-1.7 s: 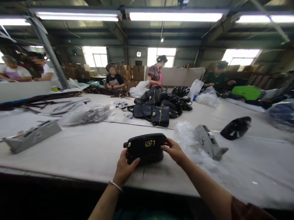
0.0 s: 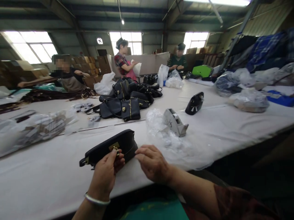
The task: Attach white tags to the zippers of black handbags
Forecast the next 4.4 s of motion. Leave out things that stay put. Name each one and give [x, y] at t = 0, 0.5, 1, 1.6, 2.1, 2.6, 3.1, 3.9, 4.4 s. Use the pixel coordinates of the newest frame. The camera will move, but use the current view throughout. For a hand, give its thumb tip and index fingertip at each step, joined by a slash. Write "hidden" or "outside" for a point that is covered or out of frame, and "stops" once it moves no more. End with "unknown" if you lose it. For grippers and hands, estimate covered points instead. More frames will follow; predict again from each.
small translucent white plastic tag: hidden hidden [154, 142] [123, 165] [121, 162] [118, 162] [117, 162] [116, 159] [113, 159]

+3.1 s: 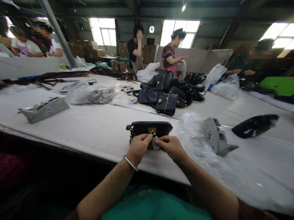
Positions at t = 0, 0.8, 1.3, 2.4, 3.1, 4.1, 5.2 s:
small translucent white plastic tag: [155, 143] [154, 140] [152, 139] [152, 137] [152, 134] stops
right hand: [156, 141]/[156, 143] [155, 135]/[153, 138] [154, 136]/[153, 138] [156, 135]/[154, 138] [153, 136]/[155, 144] [153, 133]/[150, 136] unknown

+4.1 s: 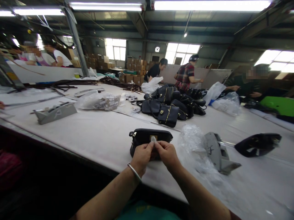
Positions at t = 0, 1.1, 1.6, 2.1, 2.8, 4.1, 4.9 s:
small translucent white plastic tag: [153, 141] [154, 141] [151, 142] [152, 143] [153, 144] [151, 148] [151, 148]
left hand: [155, 141]/[157, 147] [157, 142]/[154, 143] [153, 142]/[151, 144] unknown

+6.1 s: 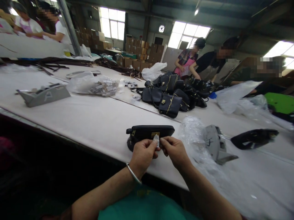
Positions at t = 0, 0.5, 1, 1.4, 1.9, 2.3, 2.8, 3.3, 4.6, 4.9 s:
left hand: [158, 140]/[158, 145] [159, 141]/[160, 147] [153, 143]/[154, 148] [155, 143]/[158, 142] [155, 142]/[157, 146] [157, 139]/[158, 144] [154, 139]/[156, 141] [154, 139]/[155, 142] unknown
right hand: [159, 138]/[160, 145] [156, 138]/[155, 140] [157, 139]/[156, 141] [157, 139]/[156, 142] [157, 139]/[157, 141] [157, 139]/[157, 142] [156, 139]/[156, 138] [155, 139]/[156, 139] unknown

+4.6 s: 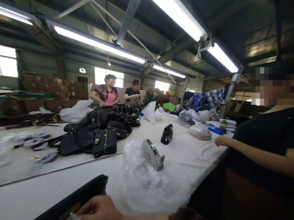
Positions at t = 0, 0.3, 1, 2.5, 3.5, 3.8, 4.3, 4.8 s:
small translucent white plastic tag: hidden outside outside [79, 219] [83, 215] [91, 192] stops

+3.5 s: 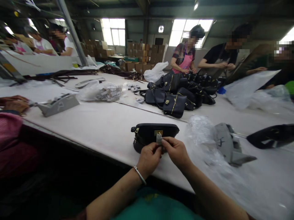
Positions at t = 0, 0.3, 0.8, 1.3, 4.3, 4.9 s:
small black handbag with gold clasp: [155, 136] [155, 138] [157, 138] [159, 139] [169, 139] [168, 139]
small translucent white plastic tag: [159, 139] [164, 130] stops
left hand: [162, 147]/[164, 149] [136, 139]/[136, 134] unknown
right hand: [162, 142]/[159, 141] [167, 149]/[165, 148] unknown

